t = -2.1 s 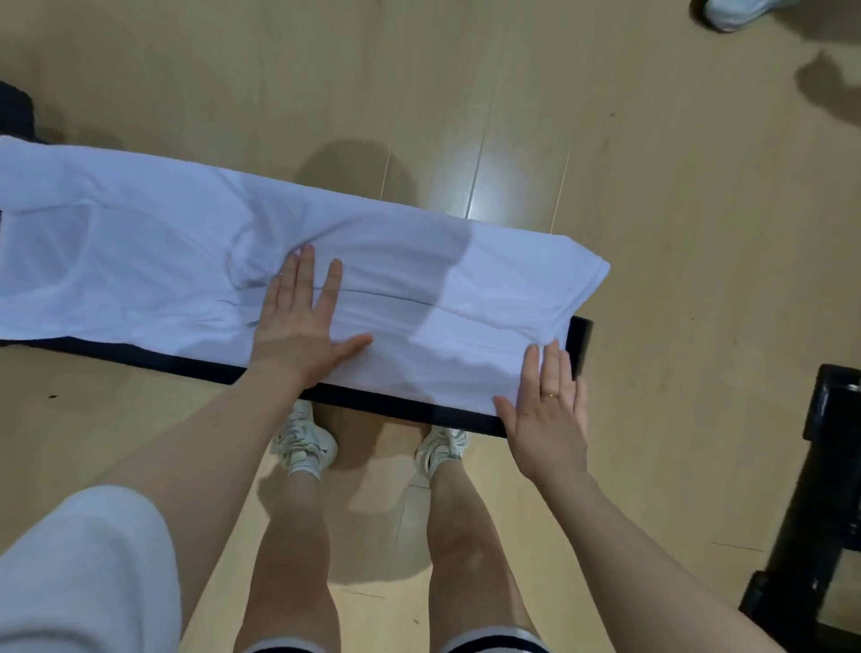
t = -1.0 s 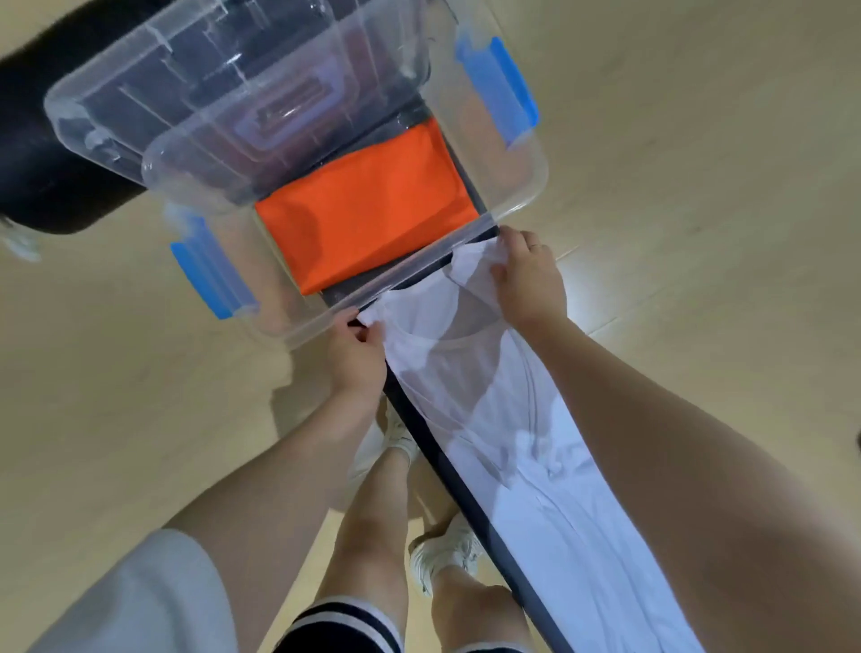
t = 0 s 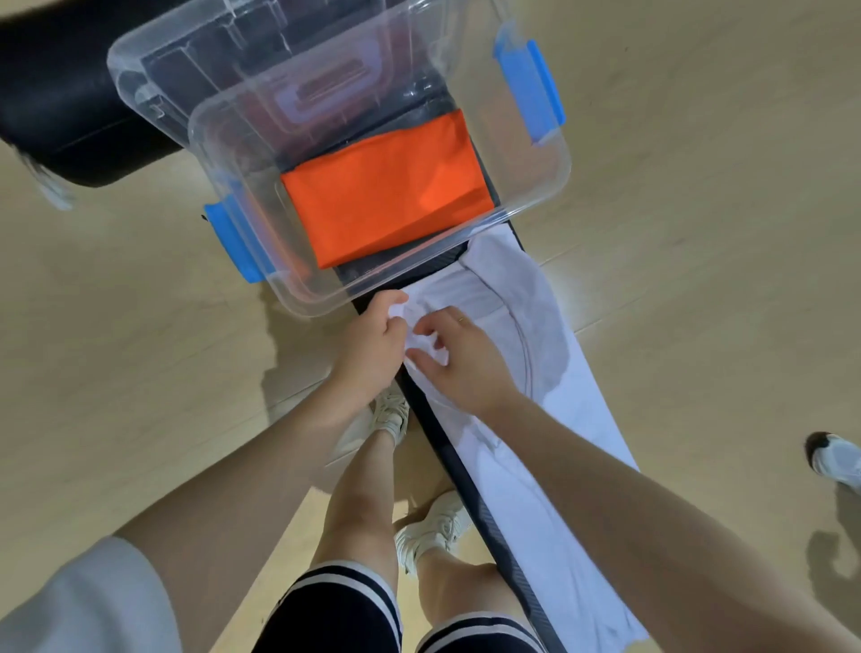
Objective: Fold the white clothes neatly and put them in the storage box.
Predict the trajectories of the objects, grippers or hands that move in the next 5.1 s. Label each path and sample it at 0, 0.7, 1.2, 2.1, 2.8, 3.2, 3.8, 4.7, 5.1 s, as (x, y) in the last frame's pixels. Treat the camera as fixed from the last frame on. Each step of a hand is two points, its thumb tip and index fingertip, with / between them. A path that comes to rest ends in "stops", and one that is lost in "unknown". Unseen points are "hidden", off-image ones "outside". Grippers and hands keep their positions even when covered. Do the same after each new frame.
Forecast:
white T-shirt: (531, 424) (517, 429) (534, 427) (569, 523) (548, 503) (549, 501) (576, 514) (583, 535) (590, 535)
left hand: (390, 313)/(408, 294) (408, 297)/(405, 306) (425, 308)/(419, 291) (451, 420)/(441, 419) (523, 546)/(496, 533) (539, 568)/(535, 576) (546, 615)/(540, 614) outside (578, 623)/(579, 641)
right hand: (411, 349)/(417, 332) (461, 289)/(449, 290) (516, 247)/(519, 250) (591, 364)/(574, 355) (618, 483)/(630, 490) (646, 516)/(644, 503) (653, 603)/(655, 569) (701, 607)/(712, 621) (705, 553)/(694, 538)

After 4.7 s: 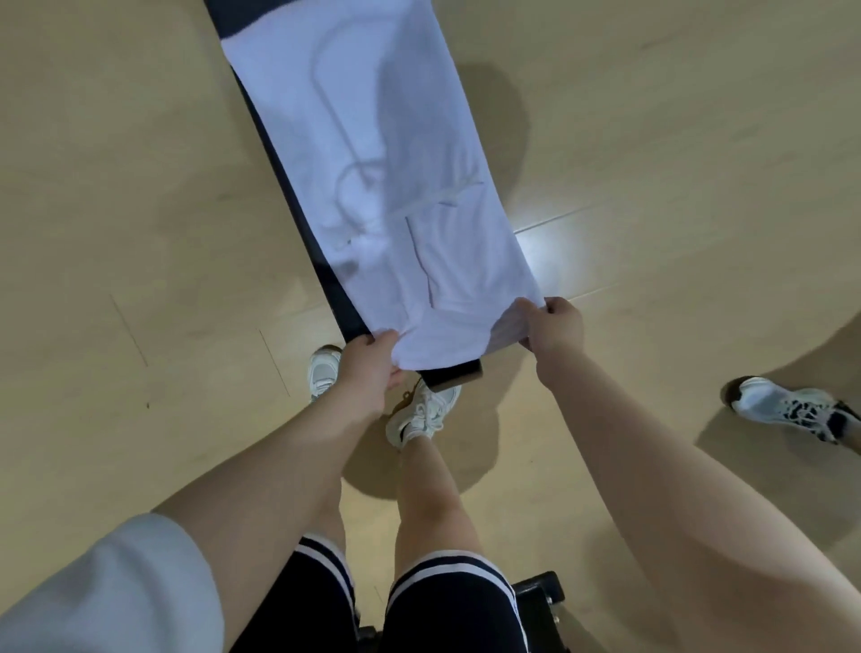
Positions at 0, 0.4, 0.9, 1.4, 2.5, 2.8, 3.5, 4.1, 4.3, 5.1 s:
white T-shirt: (390, 189) (358, 110) (357, 92) (352, 87) (348, 93) (353, 97) (353, 101) (361, 109) (360, 154) (360, 121)
left hand: (394, 333)/(399, 342) (334, 223)/(322, 226) (244, 43)/(260, 64) (255, 56)/(267, 78) (242, 25)/(234, 39) (237, 34)/(220, 22) (332, 221)/(281, 154) (308, 203)/(315, 214) (295, 231)/(289, 240) (252, 74)/(270, 97)
right hand: (521, 305)/(529, 318) (489, 139)/(487, 138) outside outside (418, 5)/outside (442, 9)/(443, 8) (449, 145)/(469, 139) (475, 169)/(479, 174) (486, 203)/(494, 196) (450, 74)/(447, 87)

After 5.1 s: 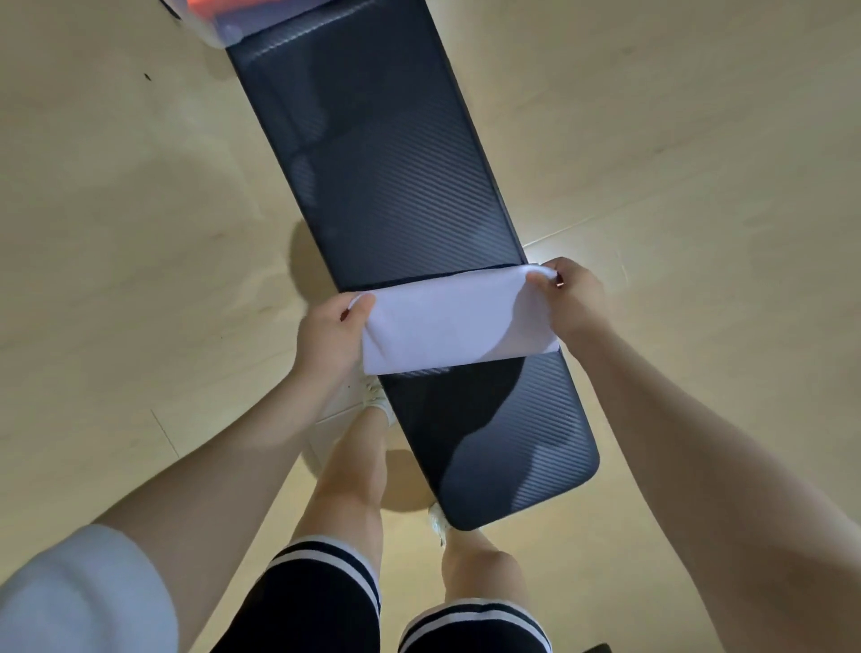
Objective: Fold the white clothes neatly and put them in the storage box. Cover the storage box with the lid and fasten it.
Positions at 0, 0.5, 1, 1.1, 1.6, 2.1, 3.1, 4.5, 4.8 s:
white T-shirt: (457, 320) (448, 311) (443, 314) (442, 317) (439, 362) (213, 170) outside outside outside
left hand: (361, 295)/(375, 310) (427, 332)/(406, 276) (375, 300)/(347, 294) (376, 310)/(355, 317) (350, 365)/(339, 358) outside outside outside outside
right hand: (539, 272)/(532, 278) (457, 338)/(470, 293) (533, 293)/(565, 282) (527, 306)/(547, 295) (521, 376)/(521, 395) (294, 115)/(309, 107) outside outside outside

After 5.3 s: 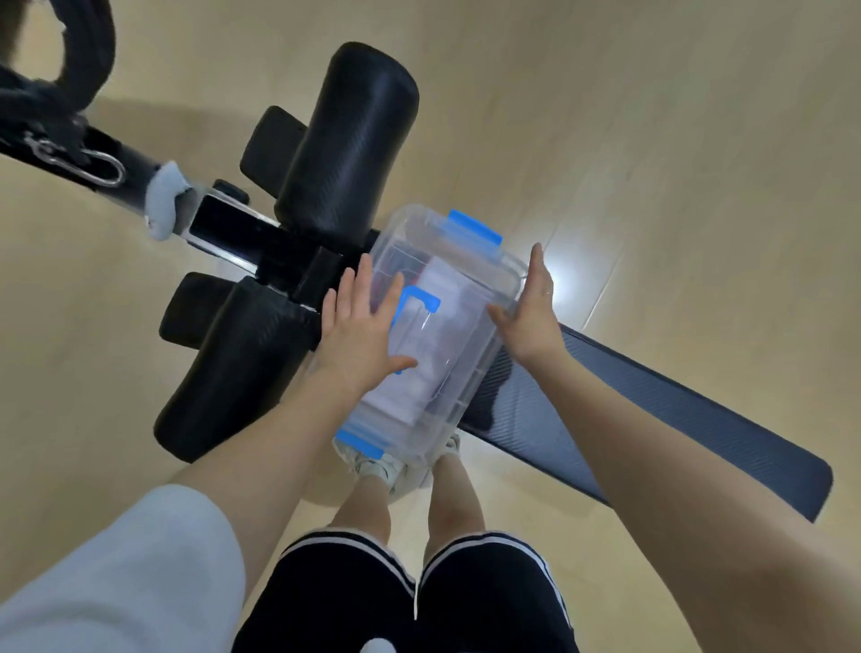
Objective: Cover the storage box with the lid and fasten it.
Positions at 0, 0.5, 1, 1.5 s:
clear lid with blue handle: (420, 330) (410, 340) (409, 337) (396, 321)
clear storage box with blue latches: (420, 341) (420, 341) (420, 341) (400, 332)
left hand: (417, 354)/(395, 269) (423, 359)/(405, 269) (335, 384)/(282, 365) (340, 404)/(340, 423)
right hand: (494, 302)/(538, 249) (483, 262)/(503, 224) (488, 269)/(500, 228) (458, 312)/(502, 257)

